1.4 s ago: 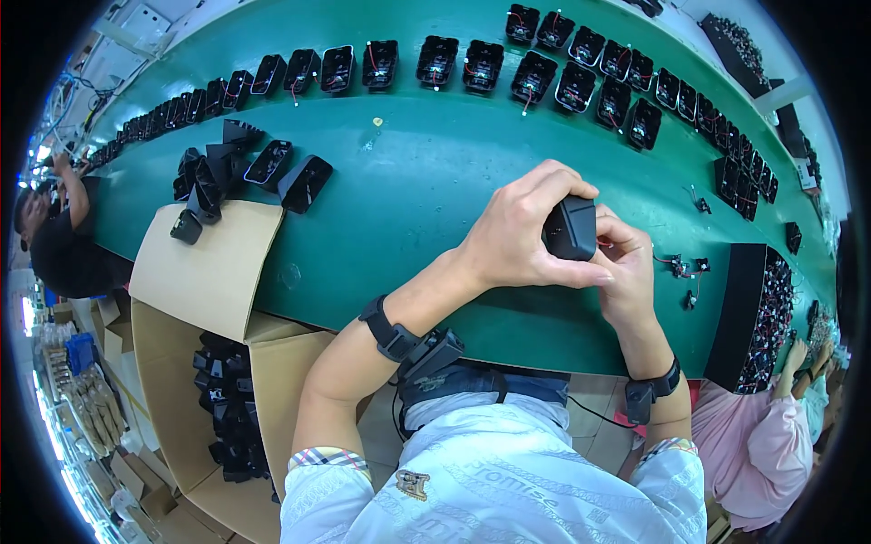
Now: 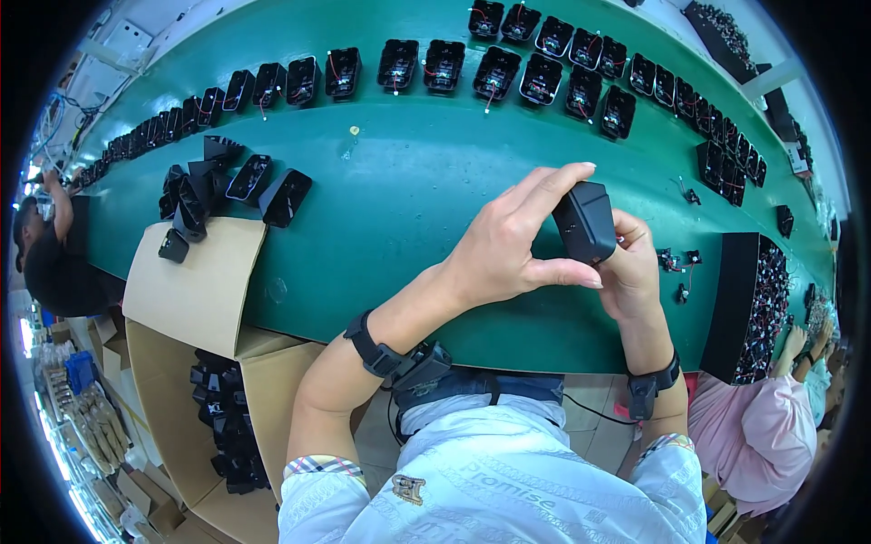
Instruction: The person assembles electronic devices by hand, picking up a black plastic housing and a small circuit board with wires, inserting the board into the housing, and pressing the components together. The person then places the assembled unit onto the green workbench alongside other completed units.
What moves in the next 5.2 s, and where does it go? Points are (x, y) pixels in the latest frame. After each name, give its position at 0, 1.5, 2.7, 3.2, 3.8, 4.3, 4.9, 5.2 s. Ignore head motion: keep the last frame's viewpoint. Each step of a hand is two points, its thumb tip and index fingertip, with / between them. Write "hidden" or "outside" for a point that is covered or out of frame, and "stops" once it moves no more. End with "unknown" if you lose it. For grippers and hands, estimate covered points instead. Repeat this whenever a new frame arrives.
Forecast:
black plastic housing: (585, 222) (651, 122) (659, 127) stops
black plastic housing: (284, 199) (284, 199) (516, 211) (567, 204) (603, 193) (600, 224) (595, 220) (591, 225)
small circuit board with wires: hidden (581, 259) (579, 196) (582, 197) (608, 204) (612, 220) (612, 226) (606, 233)
left hand: (592, 288)/(588, 164) (526, 180)/(520, 151) (504, 226)/(488, 150) (525, 213)/(559, 165) (575, 209)/(585, 164) (604, 220)/(608, 182) (603, 209)/(607, 198) (606, 210)/(612, 204)
right hand: (586, 234)/(583, 234) (638, 149)/(655, 135) (597, 200)/(576, 166) (587, 210)/(585, 183) (609, 210)/(615, 208) (620, 224)/(627, 226) (618, 231)/(625, 222) (612, 239)/(620, 230)

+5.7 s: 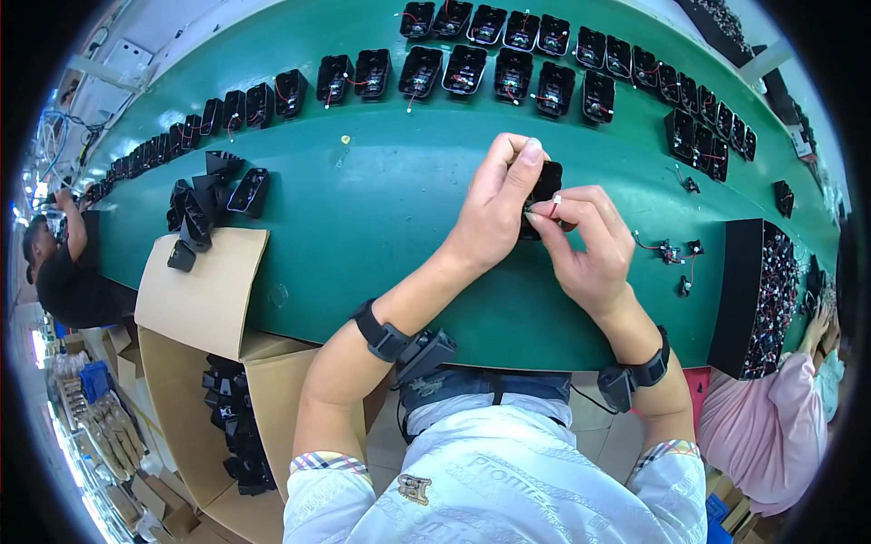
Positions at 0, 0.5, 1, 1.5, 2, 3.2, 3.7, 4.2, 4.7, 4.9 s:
black plastic housing: (542, 190) (535, 186) (543, 189) (554, 188) (569, 206) (623, 112) (624, 108) (614, 105) stops
black plastic housing: (249, 192) (249, 192) (249, 192) (249, 192) (249, 192) (249, 192) (249, 192) (276, 196) (310, 176) (376, 160)
small circuit board with wires: (529, 211) (529, 215) (532, 206) (557, 205) hidden hidden hidden hidden hidden hidden
left hand: (528, 143)/(544, 164) (509, 134)/(537, 162) (518, 145)/(546, 163) (546, 164)/(565, 153) (584, 190)/(575, 170) (535, 144)/(527, 147) (491, 118)/(478, 112) (369, 126)/(330, 125) (422, 141)/(378, 121) (488, 170)/(463, 126)
right hand: (537, 213)/(548, 207) (535, 218)/(546, 215) (538, 212)/(548, 208) (562, 216)/(564, 205) (573, 233)/(570, 212) (617, 146)/(630, 129) (644, 138)/(645, 107) (663, 238)/(673, 206) (646, 257)/(669, 220) (637, 248)/(631, 222)

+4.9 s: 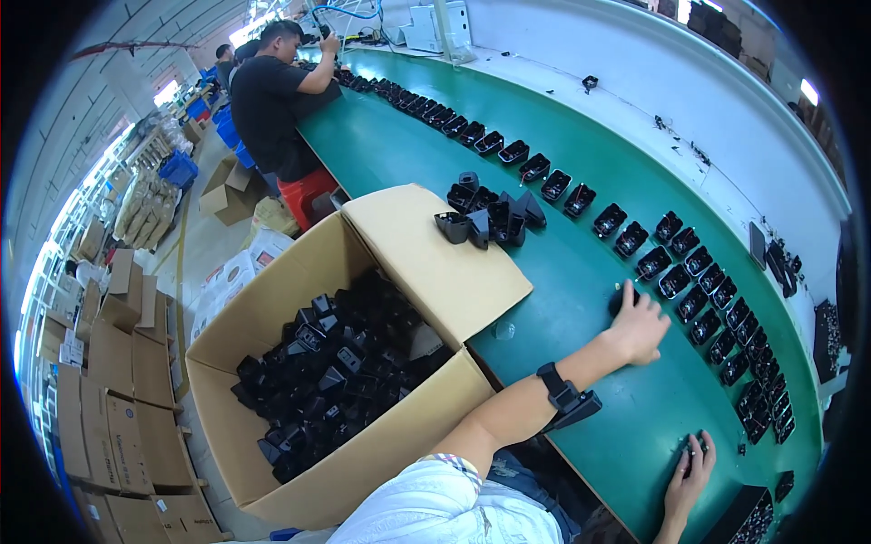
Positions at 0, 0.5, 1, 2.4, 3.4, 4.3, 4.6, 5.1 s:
black plastic housing: (622, 303) (657, 363) (673, 366) (703, 398) (708, 408) (712, 406) (713, 410) (714, 428)
small circuit board with wires: (686, 462) (693, 403) (698, 411) (731, 405) (725, 414) (733, 418) hidden hidden
left hand: (652, 357)/(657, 321) (635, 388)/(674, 336) (645, 379)/(689, 341) (673, 420)/(710, 374) (678, 430)/(720, 389) (688, 431)/(725, 383) (690, 433)/(726, 387) (695, 458)/(724, 403)
right hand: (689, 458)/(696, 440) (680, 423)/(694, 404) (681, 426)/(685, 406) (704, 419)/(710, 414) (694, 426)/(702, 423) (697, 431)/(703, 417) (696, 439)/(700, 427) (711, 449)/(706, 444)

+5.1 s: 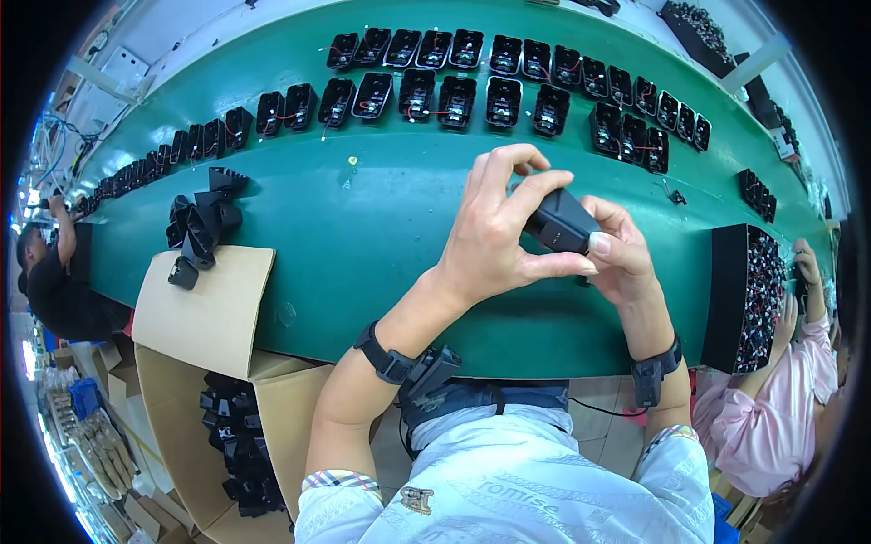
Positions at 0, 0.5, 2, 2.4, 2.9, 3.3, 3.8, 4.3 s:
black plastic housing: (561, 223) (684, 147) hidden hidden hidden hidden hidden hidden
black plastic housing: hidden hidden hidden (251, 181) (308, 180) (485, 149) (578, 177) (575, 177)
small circuit board with wires: (676, 197) (676, 197) (613, 214) (608, 196) (608, 200) (607, 200) (617, 188) (602, 196)
left hand: (581, 267)/(557, 171) (537, 222)/(521, 175) (263, 179)/(225, 170) (267, 166)/(223, 164) (344, 202)/(297, 170) (507, 204)/(460, 139) (596, 182)/(589, 156) (585, 218)/(581, 131)
right hand: (592, 244)/(583, 236) (678, 170)/(690, 163) (619, 190)/(608, 175) (615, 191)/(606, 185) (612, 196)/(605, 186) (615, 193)/(614, 189) (627, 188)/(622, 182) (611, 200)/(615, 186)

